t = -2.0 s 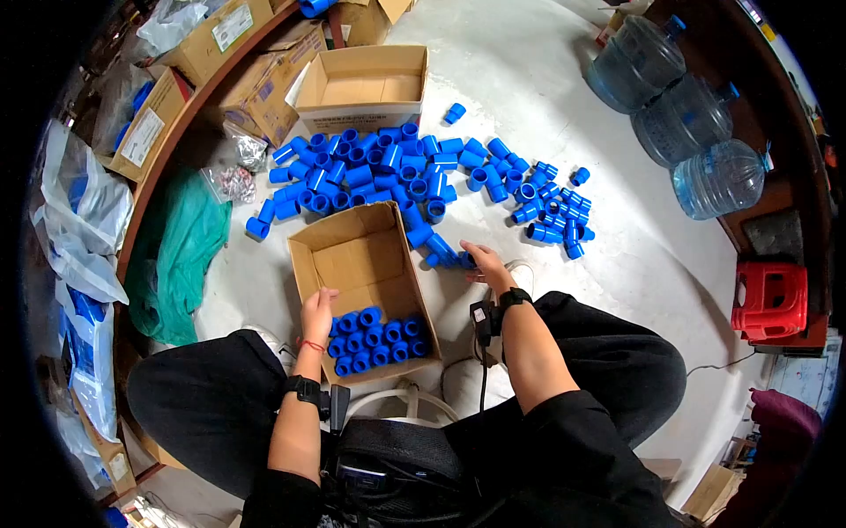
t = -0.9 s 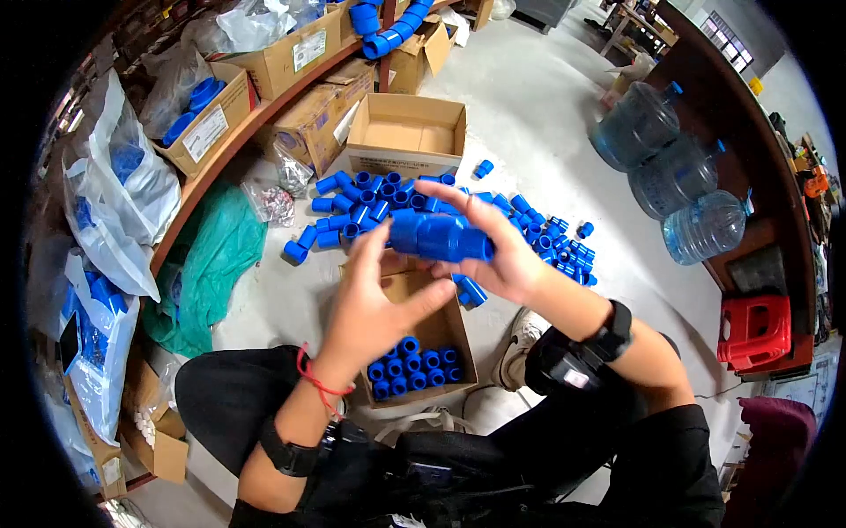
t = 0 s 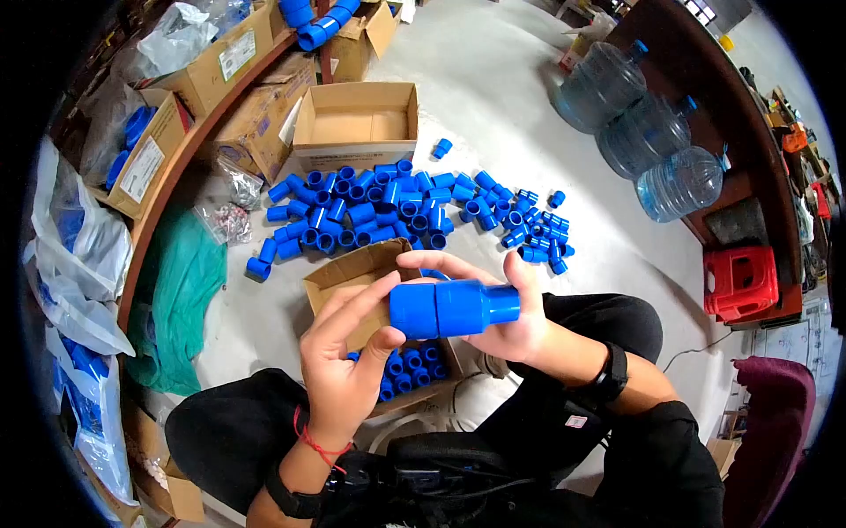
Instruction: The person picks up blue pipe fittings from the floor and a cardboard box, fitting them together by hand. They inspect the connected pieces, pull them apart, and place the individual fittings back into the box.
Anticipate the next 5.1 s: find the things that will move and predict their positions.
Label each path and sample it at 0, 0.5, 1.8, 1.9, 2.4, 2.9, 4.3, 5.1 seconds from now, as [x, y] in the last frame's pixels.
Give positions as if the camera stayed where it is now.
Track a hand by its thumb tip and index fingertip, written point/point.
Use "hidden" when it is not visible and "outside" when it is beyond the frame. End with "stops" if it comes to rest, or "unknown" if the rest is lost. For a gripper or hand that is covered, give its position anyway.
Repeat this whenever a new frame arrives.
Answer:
nested pair of blue reducer fittings: [452, 308] [452, 315] [449, 340] [447, 351] [443, 371] [437, 362] [427, 314] [416, 321]
left hand: [406, 329]/[391, 279] [396, 322]/[399, 289] [378, 339]/[397, 284] [376, 356]/[396, 290] [388, 376]/[407, 313] [385, 355]/[396, 306] [449, 365]/[399, 292] [425, 357]/[404, 307]
right hand: [525, 239]/[401, 264] [507, 255]/[416, 256] [499, 422]/[422, 224] [497, 442]/[410, 247] [473, 449]/[405, 276] [454, 444]/[405, 290] [444, 344]/[421, 283] [427, 343]/[416, 307]

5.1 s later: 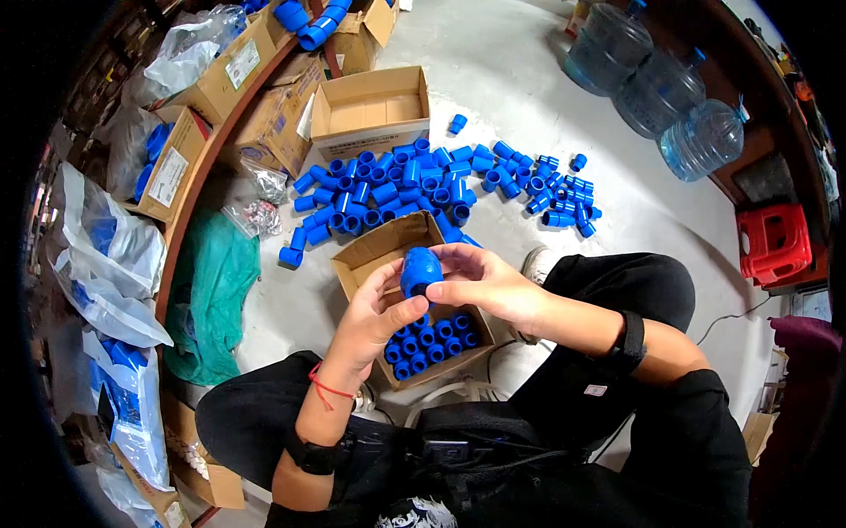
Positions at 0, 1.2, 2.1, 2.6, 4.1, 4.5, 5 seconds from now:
nested pair of blue reducer fittings: [422, 272] [426, 278] [425, 279] [423, 276] [437, 308] stops
left hand: [427, 301]/[414, 263] [430, 300]/[422, 270] [424, 290]/[423, 275] [420, 284]/[422, 274] [438, 320]/[427, 300] [438, 312]/[431, 294] [453, 313]/[434, 307]
right hand: [430, 289]/[426, 262] [432, 291]/[434, 267] [432, 283]/[434, 274] [431, 281]/[431, 273] [434, 254]/[417, 242] [510, 225]/[508, 218] [533, 241]/[542, 230]

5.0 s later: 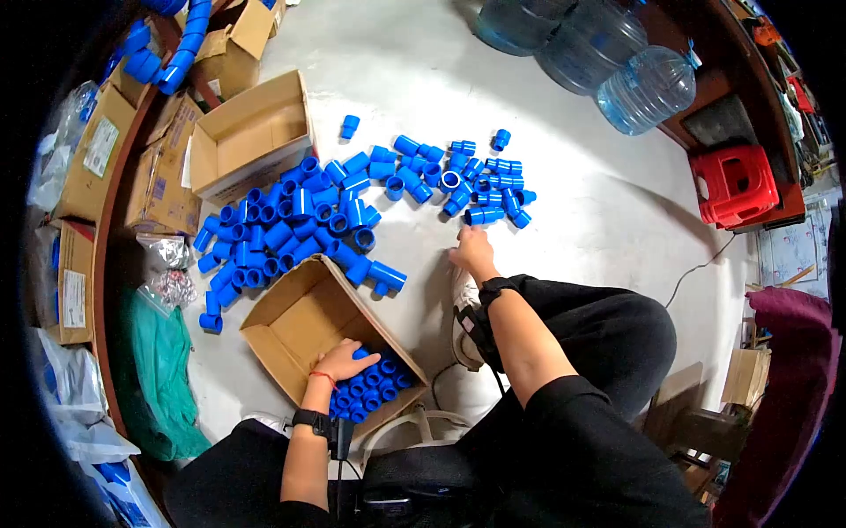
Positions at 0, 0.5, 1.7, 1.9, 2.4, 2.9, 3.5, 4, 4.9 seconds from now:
blue reducer pipe fitting: [493, 214] [489, 212] [357, 194] [202, 235] outside outside outside outside outside
blue reducer pipe fitting: [473, 216] [474, 214] [347, 202] [199, 251] outside outside outside outside outside
left hand: [376, 359]/[359, 350] [357, 337]/[357, 346] [269, 326]/[272, 318] [183, 379]/[167, 344] outside/[163, 507] outside outside outside unknown
right hand: [455, 252]/[463, 235] [474, 222]/[501, 205] [341, 206]/[378, 185] [199, 270]/[202, 203] outside outside/[160, 525] outside outside unknown

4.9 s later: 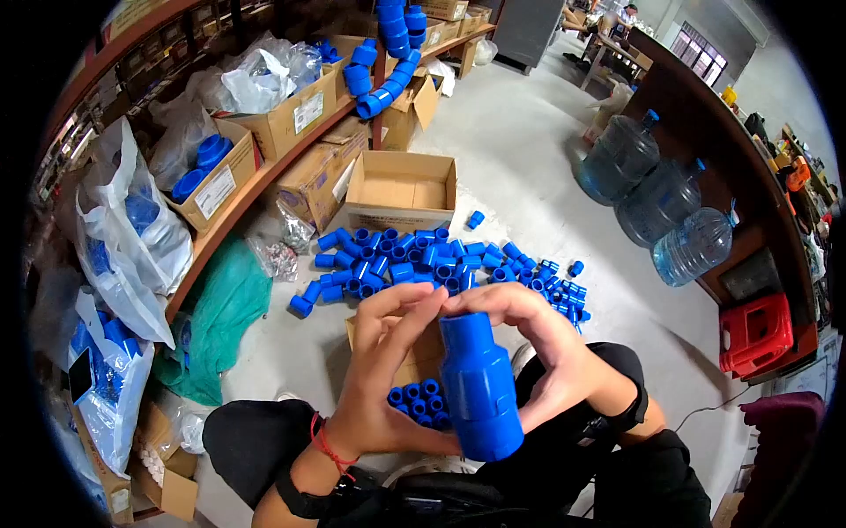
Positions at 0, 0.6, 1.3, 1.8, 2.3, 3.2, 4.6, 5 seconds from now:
blue reducer pipe fitting: [473, 362] [470, 384] [448, 349] [447, 349] [448, 351] [428, 339] [431, 344] [429, 347]
blue reducer pipe fitting: [488, 430] [490, 439] [472, 407] [461, 404] [463, 408] [437, 365] [442, 370] [441, 374]
left hand: [476, 433]/[444, 298] [473, 451]/[453, 356] [466, 428]/[420, 312] [453, 422]/[424, 309] [462, 432]/[429, 309] [430, 387]/[418, 316] [428, 379]/[421, 323] [429, 383]/[421, 324]
right hand: [497, 439]/[466, 302] [490, 431]/[460, 335] [463, 417]/[451, 298] [472, 420]/[446, 296] [469, 420]/[450, 307] [455, 380]/[431, 328] [462, 384]/[427, 328] [463, 385]/[422, 334]

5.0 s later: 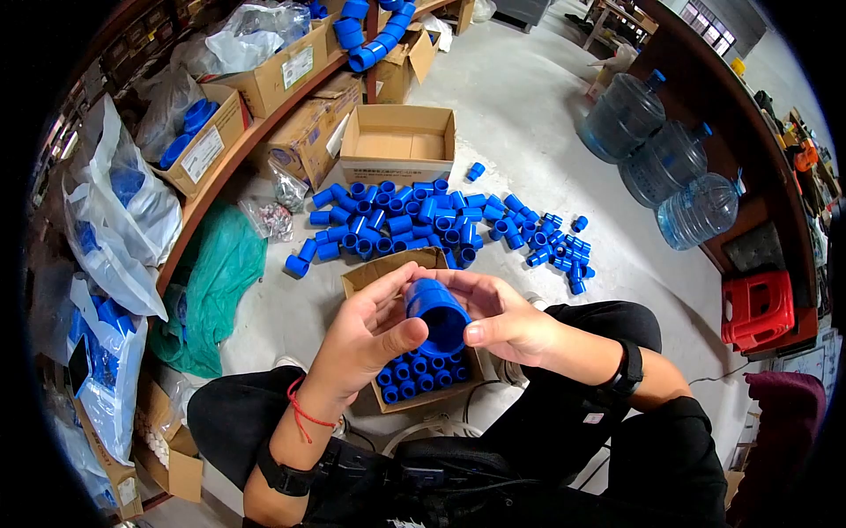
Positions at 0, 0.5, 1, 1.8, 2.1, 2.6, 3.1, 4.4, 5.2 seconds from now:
blue reducer pipe fitting: [426, 292] [432, 296] [439, 299] [438, 298] [440, 300] [444, 299] [442, 300] [421, 302] [433, 337]
blue reducer pipe fitting: [440, 323] [444, 327] [448, 327] [446, 326] [446, 329] [447, 328] [445, 327] [400, 333] [404, 343]
left hand: [425, 330]/[417, 268] [433, 334]/[424, 279] [436, 333]/[431, 284] [437, 335]/[434, 286] [434, 336]/[434, 288] [438, 329]/[437, 290] [433, 326]/[435, 294] [349, 282]/[408, 282] [393, 289]/[428, 291]
right hand: [465, 334]/[418, 280] [467, 337]/[426, 289] [464, 331]/[433, 292] [464, 331]/[433, 296] [463, 334]/[434, 296] [464, 330]/[436, 296] [463, 322]/[436, 298] [439, 339]/[430, 274] [463, 349]/[448, 338]

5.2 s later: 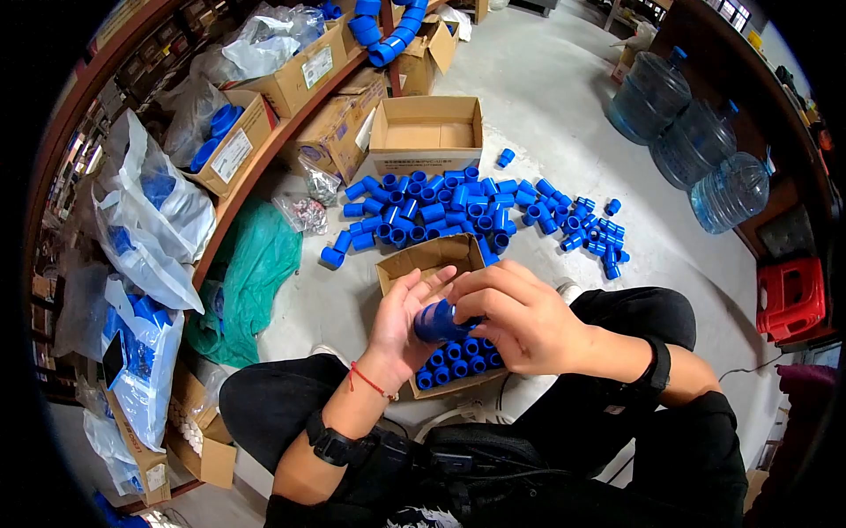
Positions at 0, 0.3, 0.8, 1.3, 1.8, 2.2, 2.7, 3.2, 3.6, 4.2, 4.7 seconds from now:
blue reducer pipe fitting: [456, 317] [461, 305] [466, 293] [464, 296] [469, 294] [469, 296] [457, 282] [463, 290] [468, 294] [446, 309] [447, 306]
blue reducer pipe fitting: [430, 325] [429, 323] [429, 322] [432, 321] [435, 320] [443, 324] [437, 320] [444, 323] [447, 326] [435, 351] [436, 347]
left hand: [418, 271]/[454, 273] [415, 269]/[453, 271] [411, 271]/[449, 272] [412, 270]/[460, 273] [408, 268]/[464, 274] [405, 267]/[468, 277] [401, 267]/[459, 268] [412, 273]/[462, 274] [415, 272]/[468, 277] [396, 267]/[465, 260] [395, 267]/[465, 256]
right hand: [484, 328]/[467, 315] [494, 322]/[484, 304] [497, 313]/[493, 293] [493, 316]/[484, 296] [493, 311]/[485, 293] [490, 314]/[481, 295] [481, 345]/[458, 310] [491, 356]/[464, 322] [489, 357]/[471, 326] [479, 371]/[470, 350] [484, 366]/[464, 344]

